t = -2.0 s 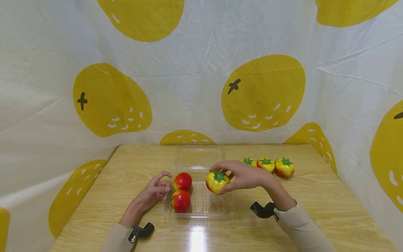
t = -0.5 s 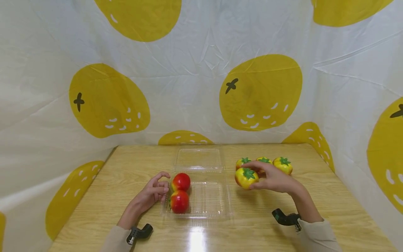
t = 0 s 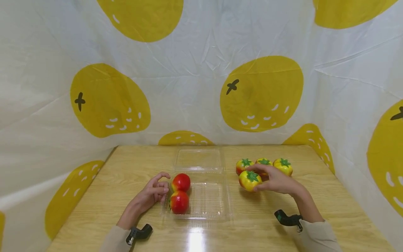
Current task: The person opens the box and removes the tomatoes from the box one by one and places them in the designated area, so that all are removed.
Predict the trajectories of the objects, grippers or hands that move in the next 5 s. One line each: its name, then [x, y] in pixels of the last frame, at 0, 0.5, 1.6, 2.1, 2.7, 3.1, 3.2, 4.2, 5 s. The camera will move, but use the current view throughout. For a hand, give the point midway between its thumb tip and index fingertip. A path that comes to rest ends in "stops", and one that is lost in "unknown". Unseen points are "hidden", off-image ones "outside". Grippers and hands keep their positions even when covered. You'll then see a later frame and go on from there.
right hand: [254, 181] [255, 183] [254, 186] [255, 184] [255, 184] [255, 184] [255, 184] [258, 180] [259, 174]

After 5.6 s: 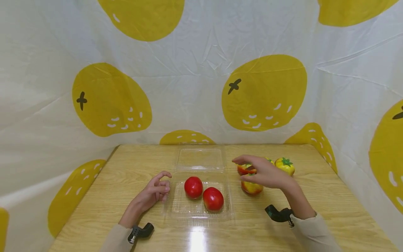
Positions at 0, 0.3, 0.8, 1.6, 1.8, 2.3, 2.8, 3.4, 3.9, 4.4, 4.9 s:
red and yellow toy tomato: [213, 199] [213, 199] [213, 199] [213, 199] [213, 199] [214, 198] [213, 192] [210, 183] [211, 181] [215, 178] [222, 179]
right hand: [240, 172] [223, 175] [211, 187] [210, 199] [211, 199] [212, 200] [211, 194] [210, 184] [213, 180] [219, 178] [226, 179]

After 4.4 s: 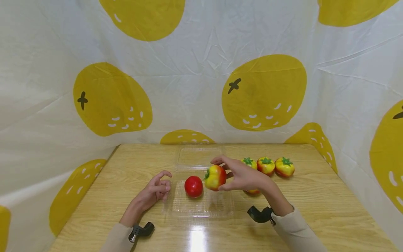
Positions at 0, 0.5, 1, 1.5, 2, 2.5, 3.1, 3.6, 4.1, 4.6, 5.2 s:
red and yellow toy tomato: [215, 178] [221, 178] [226, 177] [233, 176] [239, 175] [244, 174] [250, 173] [258, 171] [266, 170] [272, 172] [276, 176]
right hand: [219, 177] [225, 178] [232, 178] [238, 175] [244, 176] [249, 174] [256, 173] [263, 170] [270, 168] [276, 171] [280, 176]

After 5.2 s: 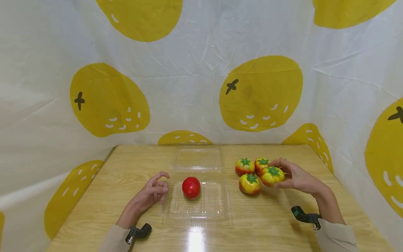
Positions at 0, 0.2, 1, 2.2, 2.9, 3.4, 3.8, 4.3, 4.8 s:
red and yellow toy tomato: [273, 176] [273, 177] [273, 182] [272, 184] stops

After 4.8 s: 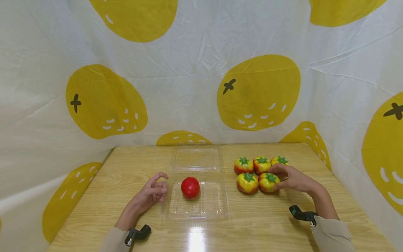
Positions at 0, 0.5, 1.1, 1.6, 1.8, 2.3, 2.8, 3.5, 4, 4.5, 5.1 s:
right hand: [275, 180] [277, 179] [277, 172] [271, 167] [269, 165] [251, 166] [218, 170] [194, 183] [194, 188] [193, 191] [196, 194]

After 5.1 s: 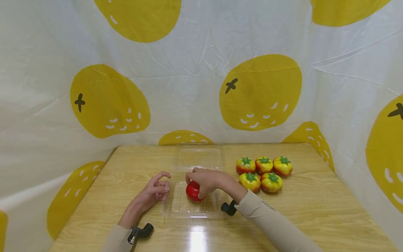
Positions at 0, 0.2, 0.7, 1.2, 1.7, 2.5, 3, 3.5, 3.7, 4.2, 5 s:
red and yellow toy tomato: [195, 191] [196, 191] [196, 188] [197, 179] [208, 173] [225, 170] [234, 169] [240, 168] [243, 168] [251, 166] [266, 165]
right hand: [198, 193] [198, 194] [196, 191] [198, 182] [211, 174] [229, 171] [238, 168] [243, 168] [246, 168] [254, 166] [270, 164]

